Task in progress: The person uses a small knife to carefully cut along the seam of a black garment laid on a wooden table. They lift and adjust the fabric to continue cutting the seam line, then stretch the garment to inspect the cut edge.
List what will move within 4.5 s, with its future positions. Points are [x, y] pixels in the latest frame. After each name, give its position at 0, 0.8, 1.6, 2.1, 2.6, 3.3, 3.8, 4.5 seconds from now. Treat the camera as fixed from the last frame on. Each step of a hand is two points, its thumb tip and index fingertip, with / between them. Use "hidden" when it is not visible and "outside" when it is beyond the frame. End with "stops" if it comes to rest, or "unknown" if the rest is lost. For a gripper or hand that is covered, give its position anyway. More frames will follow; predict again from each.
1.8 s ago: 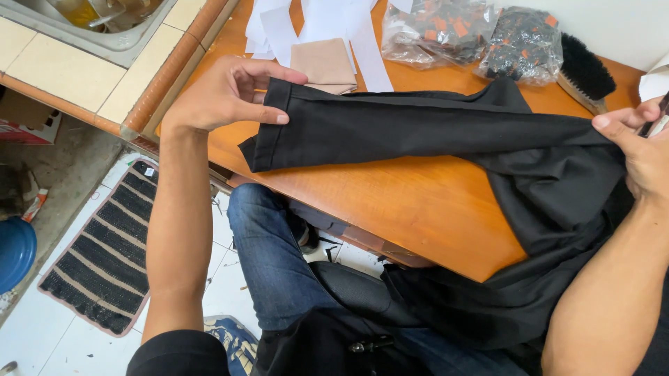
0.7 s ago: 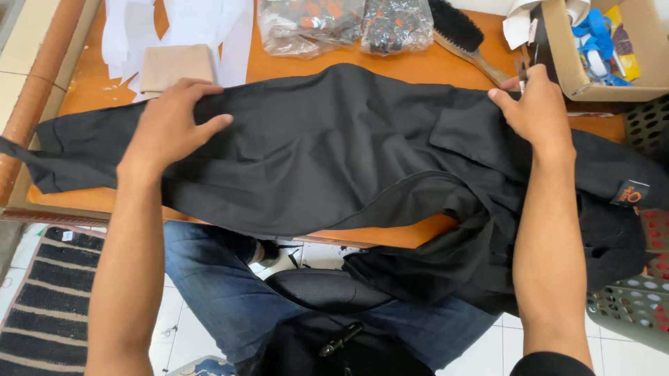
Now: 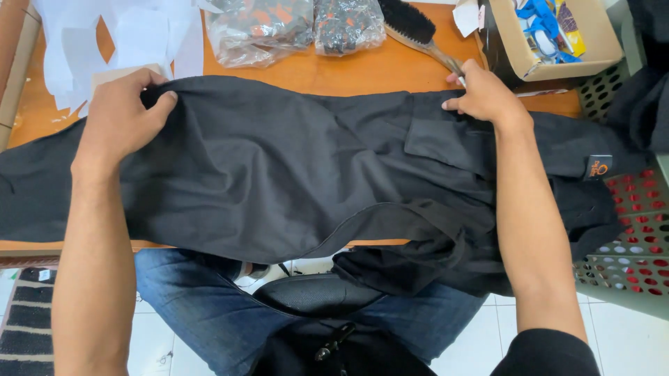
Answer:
small thread snips: [462, 80] [529, 69] [431, 78] [502, 72] [487, 69] [482, 59] [455, 66] [418, 78]
left hand: [166, 95]/[163, 98] [97, 77]/[93, 88] [342, 116]/[339, 107] [313, 107]/[304, 105] [320, 108]/[311, 96] [335, 103]/[321, 102] [377, 108]/[376, 100] [377, 105]/[379, 111]
right hand: [445, 102]/[460, 83] [481, 92]/[509, 75] [410, 121]/[426, 96] [457, 109]/[487, 84] [444, 103]/[477, 79] [448, 99]/[473, 69] [437, 102]/[463, 79] [386, 114]/[408, 88]

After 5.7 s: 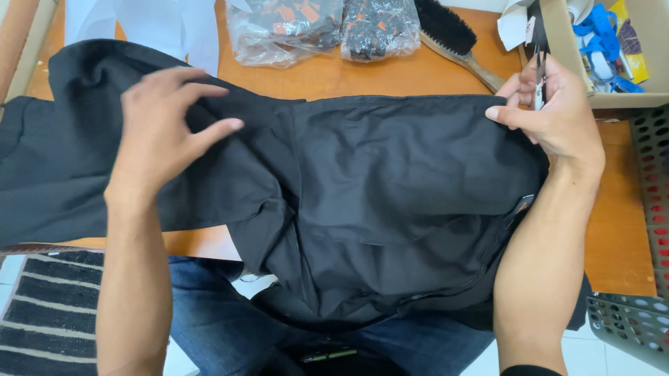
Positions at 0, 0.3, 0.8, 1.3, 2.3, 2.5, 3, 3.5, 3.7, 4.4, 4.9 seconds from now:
black garment: [340, 193] [335, 198] [341, 214] [357, 229] [368, 187] [366, 196] stops
small thread snips: [539, 84] [545, 86] [548, 85] [393, 84] [440, 70] [440, 74] [432, 78] [423, 105] [428, 105] [425, 97] [419, 96]
left hand: [232, 124]/[220, 94] [142, 170]/[80, 130] [219, 316]/[217, 287] [316, 198]/[321, 191] [362, 91]/[337, 101] [368, 103]/[362, 95] [379, 111]/[371, 123] [378, 113]/[381, 117] [378, 112]/[382, 115] [378, 111]/[365, 117] [374, 110]/[375, 109]
right hand: [488, 112]/[530, 92] [492, 116]/[536, 93] [499, 114]/[531, 97] [374, 116]/[394, 94] [402, 96]/[426, 76] [402, 108]/[431, 84] [409, 93]/[425, 74] [399, 120]/[398, 101] [404, 121]/[406, 107] [396, 110]/[402, 110] [399, 103]/[399, 76]

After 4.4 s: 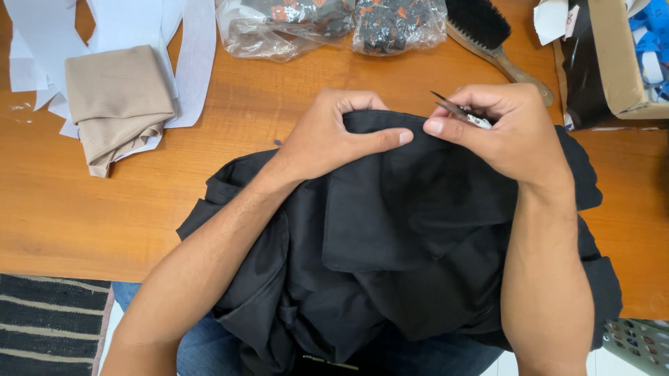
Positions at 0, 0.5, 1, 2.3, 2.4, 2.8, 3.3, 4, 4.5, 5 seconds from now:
small thread snips: [463, 112] [458, 112] [459, 121] [449, 122] [449, 122] [453, 120] [449, 128] [453, 113] [445, 128] [444, 129]
left hand: [408, 132]/[390, 138] [403, 130]/[403, 127] [406, 133]/[411, 126] [407, 134]/[406, 133] [408, 134]/[407, 133] [407, 134]/[405, 135] [406, 134]/[403, 139] [397, 128]/[396, 127] [404, 134]/[405, 131] [403, 135]/[404, 131]
right hand: [426, 125]/[433, 125] [431, 119]/[433, 85] [434, 132]/[436, 106] [422, 131]/[424, 107] [423, 130]/[424, 109] [424, 125]/[426, 106] [416, 146]/[426, 114] [423, 125]/[429, 97] [413, 138]/[419, 110] [413, 136]/[418, 112]

